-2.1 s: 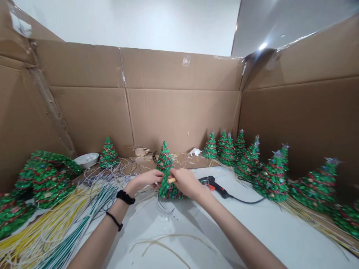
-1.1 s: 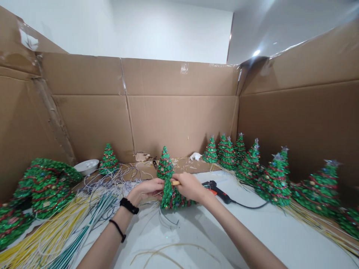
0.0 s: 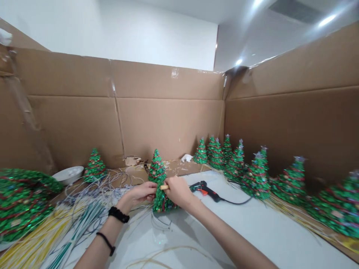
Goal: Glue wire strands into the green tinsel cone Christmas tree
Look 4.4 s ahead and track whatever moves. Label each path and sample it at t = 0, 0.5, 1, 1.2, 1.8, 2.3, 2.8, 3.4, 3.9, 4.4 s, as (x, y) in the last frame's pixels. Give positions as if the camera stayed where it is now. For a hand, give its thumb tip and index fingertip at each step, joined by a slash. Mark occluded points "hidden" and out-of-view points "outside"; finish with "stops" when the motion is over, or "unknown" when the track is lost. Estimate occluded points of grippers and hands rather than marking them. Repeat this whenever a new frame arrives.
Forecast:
green tinsel cone Christmas tree: (165, 200) (165, 194) (172, 199) (179, 201) (184, 203) stops
black and orange hot glue gun: (203, 188) (194, 182) (204, 177) (202, 173) (195, 178) (194, 178) (194, 178) (195, 182) (209, 182) (207, 184)
small wooden-handled tool: (164, 188) (200, 188) (213, 184) (214, 184) (207, 189) (206, 189) (206, 190) (209, 189) (216, 187) (213, 183)
left hand: (161, 193)/(158, 194) (161, 191)/(158, 192) (163, 197)/(161, 197) (170, 200)/(169, 200) (175, 202)/(173, 200) (176, 200)/(175, 199) (176, 199)/(174, 199) (178, 201)/(174, 199) (178, 197)/(176, 196) (177, 195)/(174, 196)
right hand: (165, 186)/(166, 190) (198, 185)/(202, 182) (206, 180)/(211, 183) (204, 178)/(206, 174) (195, 184)/(199, 177) (194, 185)/(197, 177) (194, 185)/(196, 177) (197, 188)/(197, 180) (210, 184)/(214, 185) (208, 182)/(209, 178)

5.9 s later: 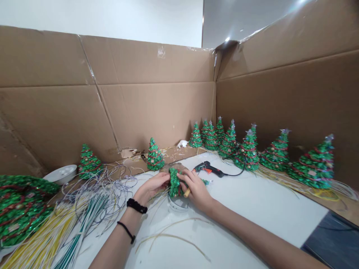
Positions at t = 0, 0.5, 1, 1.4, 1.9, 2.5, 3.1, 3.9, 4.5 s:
small wooden-handled tool: (187, 193) (187, 193) (188, 193) (187, 192) (186, 193) (186, 192) (186, 193) (201, 188) (203, 161)
left hand: (176, 176)/(171, 181) (176, 176)/(172, 181) (177, 180)/(175, 181) (178, 179)/(177, 179) (176, 177)/(172, 182) (177, 177)/(172, 182) (176, 177)/(172, 182) (175, 177)/(172, 181) (173, 169)/(173, 177)
right hand: (181, 183)/(176, 176) (181, 183)/(176, 176) (182, 183)/(175, 175) (181, 182)/(175, 176) (181, 183)/(175, 176) (181, 182)/(175, 173) (181, 183)/(174, 174) (193, 177)/(188, 171) (193, 152)/(189, 168)

